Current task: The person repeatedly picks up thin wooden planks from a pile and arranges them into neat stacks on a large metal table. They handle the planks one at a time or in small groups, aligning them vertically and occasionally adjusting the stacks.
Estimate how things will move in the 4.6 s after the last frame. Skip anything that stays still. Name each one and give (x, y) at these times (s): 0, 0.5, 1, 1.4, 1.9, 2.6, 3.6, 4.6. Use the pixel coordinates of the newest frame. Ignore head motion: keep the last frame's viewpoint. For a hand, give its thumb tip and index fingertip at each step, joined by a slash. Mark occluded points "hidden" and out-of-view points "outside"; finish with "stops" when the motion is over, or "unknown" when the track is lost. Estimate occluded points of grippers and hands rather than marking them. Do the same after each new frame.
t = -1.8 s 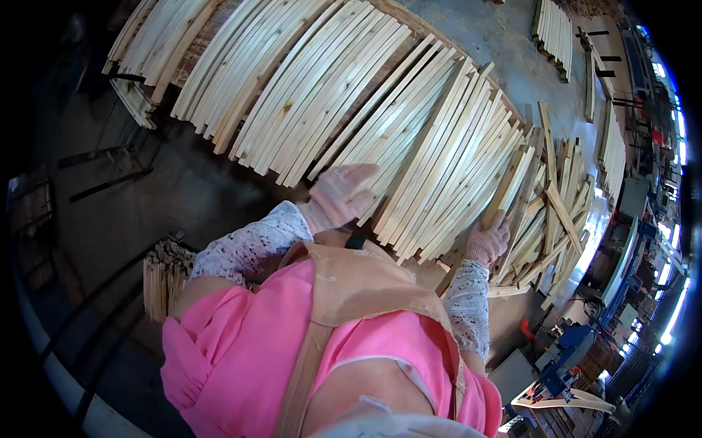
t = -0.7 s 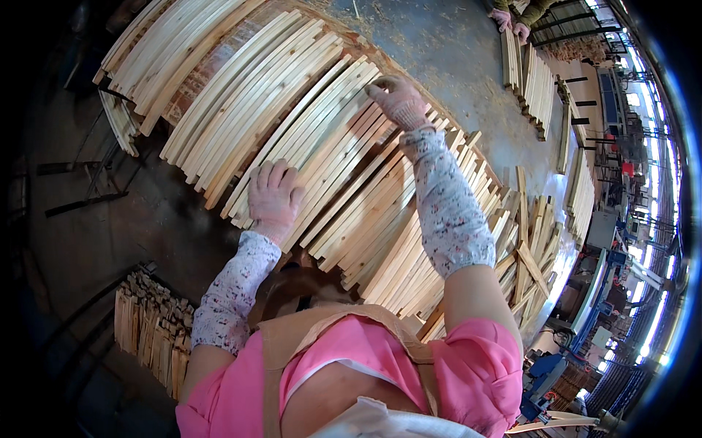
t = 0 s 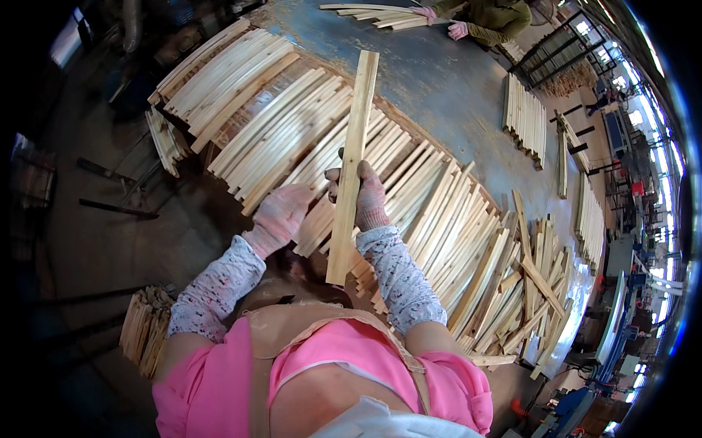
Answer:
pale wooden plank: (352, 166) (224, 120) (182, 58) (159, 88) (183, 64) (210, 51) hidden hidden
knotted wooden plank: (491, 359) (491, 359) (491, 359) (491, 359) (491, 359) (491, 359) (491, 359) (476, 357)
left hand: (306, 205)/(309, 190) (200, 111)/(215, 106) (169, 79)/(173, 81) (155, 102)/(160, 102) (172, 84)/(172, 87) (186, 85)/(180, 69) (343, 251)/(364, 231) (480, 310)/(481, 292)
right hand: (363, 161)/(339, 156) (234, 126)/(236, 112) (209, 134)/(211, 123) (196, 142)/(198, 132) (205, 157)/(209, 145) (232, 188)/(243, 179) (347, 331)/(359, 317) (486, 360)/(490, 367)

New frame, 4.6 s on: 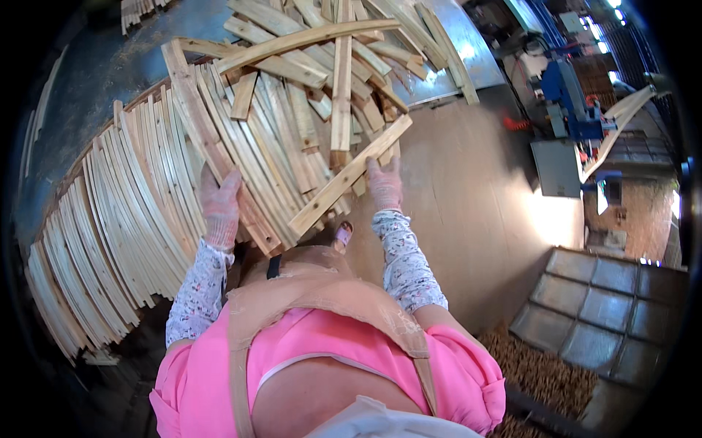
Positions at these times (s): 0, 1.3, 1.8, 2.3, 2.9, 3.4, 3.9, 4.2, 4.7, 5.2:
yellowish wooden plank: (214, 153) (261, 59) (234, 57) hidden hidden hidden hidden hidden hidden hidden
knotted wooden plank: (351, 175) (372, 36) (415, 21) hidden hidden hidden hidden hidden hidden hidden
small bunch of pale planks: (400, 27) (400, 27) (392, 21) (382, 20) (418, 46) (428, 60) (458, 64) (459, 67) (457, 65) (462, 62)
narrow bunch of wooden planks: (448, 49) (448, 49) (448, 49) (448, 49) (448, 49) (448, 55) (471, 57) (472, 61) (473, 61) (473, 55)
left hand: (234, 172)/(221, 155) (261, 75)/(227, 78) (247, 78)/(209, 98) (385, 23)/(359, 9) (438, 72)/(419, 67) (445, 78)/(422, 69) (468, 77)/(453, 71) (468, 79)/(453, 71) (467, 77)/(451, 71) (473, 83)/(459, 77)
right hand: (366, 163)/(389, 158) (358, 62)/(350, 46) (388, 38)/(400, 23) (401, 34)/(407, 29) (434, 72)/(436, 63) (452, 73)/(457, 70) (476, 70)/(480, 69) (476, 74)/(474, 74) (479, 72)/(475, 74) (479, 64)/(478, 65)

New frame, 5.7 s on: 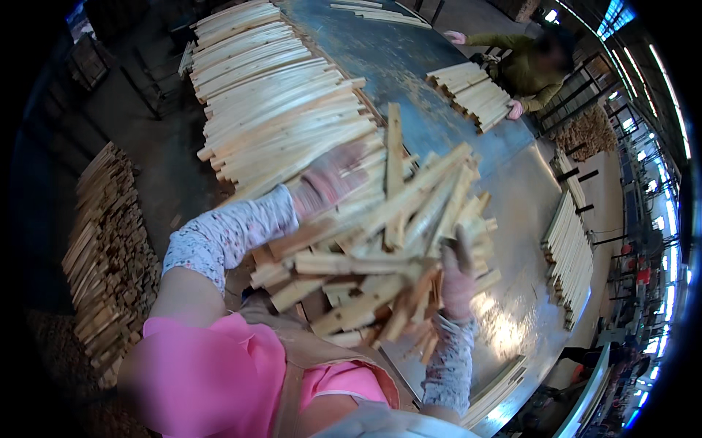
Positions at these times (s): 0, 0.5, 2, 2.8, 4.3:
flat bundle of pale planks: (291, 148) (281, 117) (468, 378) (556, 368) (481, 389)
left hand: (361, 179)/(361, 154) (253, 113)/(248, 107) (458, 389)/(453, 375) (577, 362)/(583, 345) (488, 372)/(498, 362)
right hand: (441, 252)/(453, 229) (243, 133)/(270, 137) (452, 401)/(455, 404) (570, 374)/(582, 377) (462, 390)/(477, 391)

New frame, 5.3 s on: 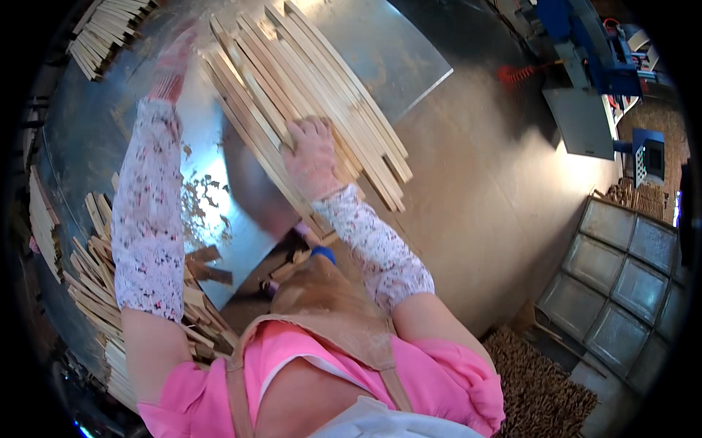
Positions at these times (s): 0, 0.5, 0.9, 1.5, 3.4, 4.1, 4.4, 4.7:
jumbled pile of wooden planks: (132, 279) (132, 279) (132, 279) (132, 279) (164, 268) (154, 274) (154, 263) (151, 263)
flat bundle of pale planks: (280, 115) (293, 125) (299, 117) (320, 60) stops
thin wooden plank: (261, 101) (475, 144) (428, 167) (432, 26) hidden hidden hidden hidden
left hand: (186, 47)/(195, 34) (286, 149)/(263, 140) (297, 135)/(284, 130) (290, 160)/(285, 144) (115, 320)/(117, 313) (126, 329)/(115, 334) (133, 318)/(130, 328) (139, 316)/(130, 321)
right hand: (284, 148)/(293, 121) (461, 172)/(463, 161) (420, 164)/(431, 161) (426, 95)/(447, 73) (159, 214)/(175, 191) (161, 249)/(166, 231) (162, 260)/(168, 239) (176, 241)/(184, 228)

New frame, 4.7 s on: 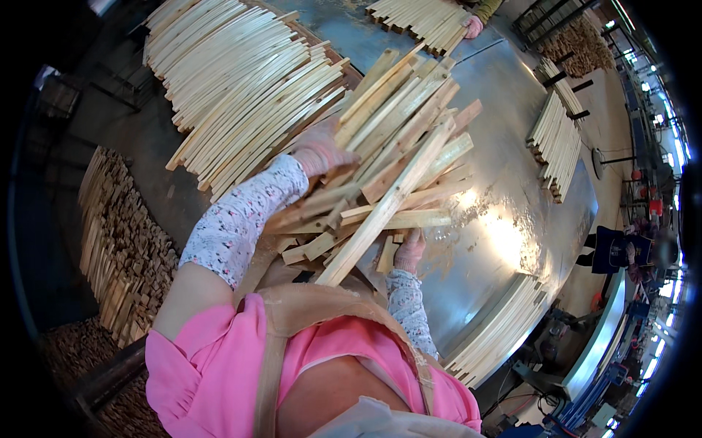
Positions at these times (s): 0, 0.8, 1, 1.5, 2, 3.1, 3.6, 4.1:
jumbled pile of wooden planks: (378, 164) (406, 207) (404, 206) (402, 196) (420, 198) (439, 252) (444, 254) (455, 256)
left hand: (356, 157)/(336, 121) (358, 187)/(349, 153) (362, 145)/(366, 125) (407, 286)/(426, 255) (349, 144)/(348, 132) (425, 233)/(415, 193) (447, 267)/(459, 231) (388, 286)/(398, 255)
right hand: (411, 225)/(409, 222) (500, 188)/(486, 190) (500, 212)/(491, 212) (453, 257)/(435, 247) (444, 251)/(433, 246) (464, 277)/(459, 269) (444, 258)/(457, 253) (446, 255)/(454, 258)

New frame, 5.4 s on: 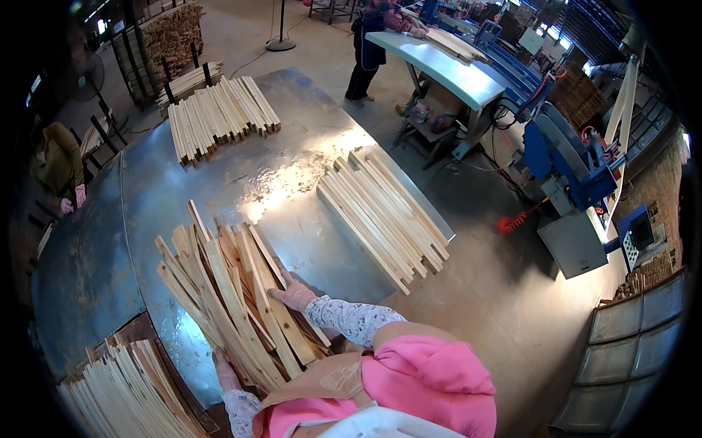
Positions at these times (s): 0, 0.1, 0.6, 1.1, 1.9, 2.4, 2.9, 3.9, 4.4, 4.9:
thin pale wooden slat: (285, 283) (285, 283) (278, 273) (275, 276) (281, 267) (215, 191) (201, 218) (225, 199) (215, 206) (203, 218)
left hand: (213, 351)/(217, 346) (217, 351)/(216, 348) (218, 360)/(218, 359) (211, 360)/(225, 354) (220, 346)/(207, 336) (231, 351)/(213, 346) (233, 353)/(220, 350) (225, 347)/(211, 346) (230, 326)/(206, 320) (229, 322)/(208, 317)
right hand: (266, 293)/(280, 270) (265, 291)/(278, 272) (268, 286)/(279, 273) (265, 283)/(270, 278) (278, 270)/(279, 261) (223, 196)/(221, 185) (204, 218)/(196, 216) (216, 211)/(214, 208) (216, 220)/(213, 214) (202, 237)/(191, 237)

